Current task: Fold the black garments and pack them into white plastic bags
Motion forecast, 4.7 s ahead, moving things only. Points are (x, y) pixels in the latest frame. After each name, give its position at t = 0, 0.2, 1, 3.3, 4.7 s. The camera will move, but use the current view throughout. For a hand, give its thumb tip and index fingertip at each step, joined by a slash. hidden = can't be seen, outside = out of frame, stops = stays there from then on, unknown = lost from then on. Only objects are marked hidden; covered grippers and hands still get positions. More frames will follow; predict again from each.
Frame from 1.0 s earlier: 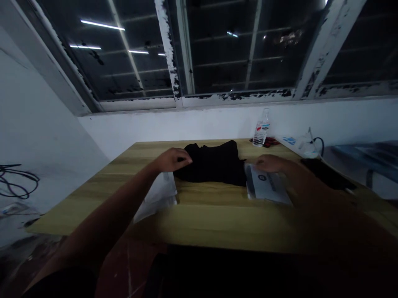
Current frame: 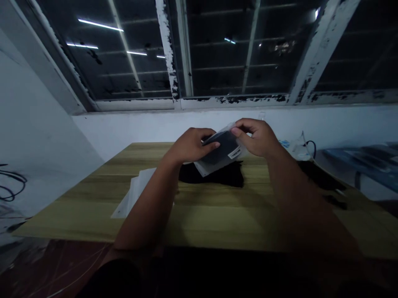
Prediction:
translucent white plastic bag: (221, 151) (219, 161) (208, 149) (151, 188) (151, 188)
black garment: (221, 151) (219, 160) (210, 150) (218, 209) (221, 220)
left hand: (222, 143)/(219, 141) (226, 136)/(220, 137) (199, 118)/(196, 124) (155, 203)/(157, 201) (163, 240)/(176, 234)
right hand: (230, 132)/(231, 134) (225, 136)/(224, 140) (236, 142)/(232, 130) (266, 192)/(271, 195) (288, 245)/(266, 240)

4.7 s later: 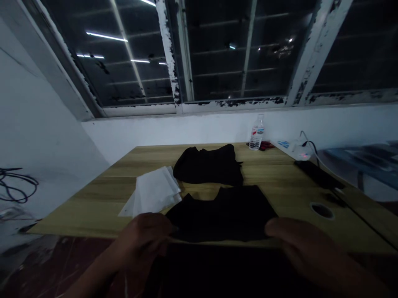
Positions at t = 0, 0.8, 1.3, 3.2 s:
black garment: (221, 217) (189, 220) (199, 237) (208, 164)
left hand: (167, 235)/(178, 229) (171, 173)/(168, 179) (141, 203)/(138, 208) (193, 197)/(201, 195)
right hand: (285, 239)/(264, 234) (234, 200)/(227, 197) (258, 218)/(254, 220) (316, 194)/(320, 196)

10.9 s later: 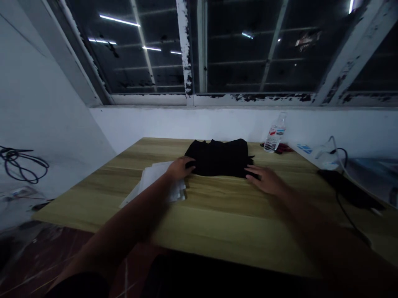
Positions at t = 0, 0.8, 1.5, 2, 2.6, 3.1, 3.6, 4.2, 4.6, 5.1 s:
translucent white plastic bag: (159, 178) (159, 178) (159, 178) (159, 178) (159, 178) (159, 178) (164, 185) (200, 160) (228, 185) (229, 185)
black garment: (218, 158) (226, 218) (227, 208) (228, 210) (226, 198) (243, 201) (214, 194) (236, 212) (243, 239) (228, 224)
left hand: (193, 165)/(195, 160) (190, 178)/(187, 178) (177, 171)/(183, 173) (196, 194)/(189, 192) (192, 174)/(192, 170) (226, 204)/(229, 195) (178, 181)/(168, 180) (189, 167)/(190, 166) (217, 198)/(222, 188) (213, 194)/(221, 192)
right hand: (249, 173)/(244, 169) (255, 178)/(251, 174) (286, 197)/(270, 189) (260, 201)/(256, 197) (259, 194)/(256, 186) (253, 181)/(248, 170) (211, 219)/(203, 205) (231, 192)/(230, 189) (233, 218)/(224, 217) (229, 198)/(220, 198)

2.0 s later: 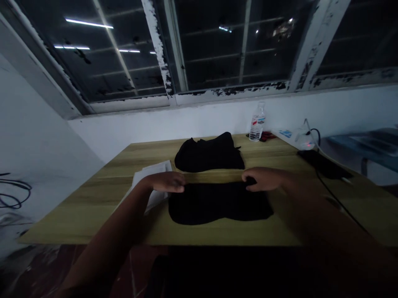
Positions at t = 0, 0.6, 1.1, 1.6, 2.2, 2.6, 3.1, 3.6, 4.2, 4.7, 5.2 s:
translucent white plastic bag: (152, 180) (152, 180) (152, 180) (154, 187) (182, 157) (212, 177) (213, 176) (213, 177) (204, 188) stops
black garment: (219, 201) (216, 191) (232, 190) (204, 189) (227, 202) (233, 225) (219, 213) (218, 212) (225, 210) (217, 206) (217, 198)
left hand: (186, 191)/(181, 191) (180, 173)/(180, 168) (216, 196)/(219, 187) (169, 181)/(159, 182) (177, 166)/(178, 165) (209, 192)/(212, 182) (205, 189)/(212, 186) (207, 189)/(209, 187) (211, 186)/(217, 184) (217, 194)/(229, 189) (216, 191)/(227, 187)
right hand: (248, 189)/(245, 185) (246, 182)/(244, 175) (239, 171)/(234, 161) (203, 212)/(195, 201) (221, 184)/(221, 182) (223, 207)/(214, 208) (218, 190)/(210, 191) (216, 201)/(210, 189) (231, 198)/(223, 189) (214, 221)/(210, 202) (214, 222)/(216, 213)

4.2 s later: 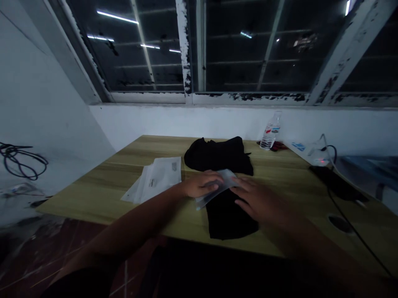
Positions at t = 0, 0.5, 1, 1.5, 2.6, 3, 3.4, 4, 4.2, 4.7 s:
translucent white plastic bag: (216, 186) (219, 188) (217, 187) (219, 181) (235, 177) (231, 176) (232, 187) (282, 188) (287, 184) (294, 179)
black garment: (229, 213) (221, 207) (222, 199) (217, 186) (227, 178) (221, 176) (227, 187) (279, 189) (285, 183) hidden
left hand: (218, 187)/(224, 186) (223, 196)/(235, 193) (222, 192)/(233, 191) (208, 206)/(224, 181) (222, 197)/(217, 193) (212, 183)/(205, 181) (203, 180)/(201, 180) (192, 163)/(195, 161) (193, 165)/(197, 158) (190, 165)/(194, 163)
right hand: (237, 202)/(229, 191) (217, 222)/(214, 203) (217, 222)/(219, 214) (217, 209)/(214, 194) (219, 192)/(221, 194) (237, 179)/(237, 181) (245, 199)/(245, 203) (275, 187)/(261, 178) (279, 179)/(273, 173) (251, 167)/(248, 165)

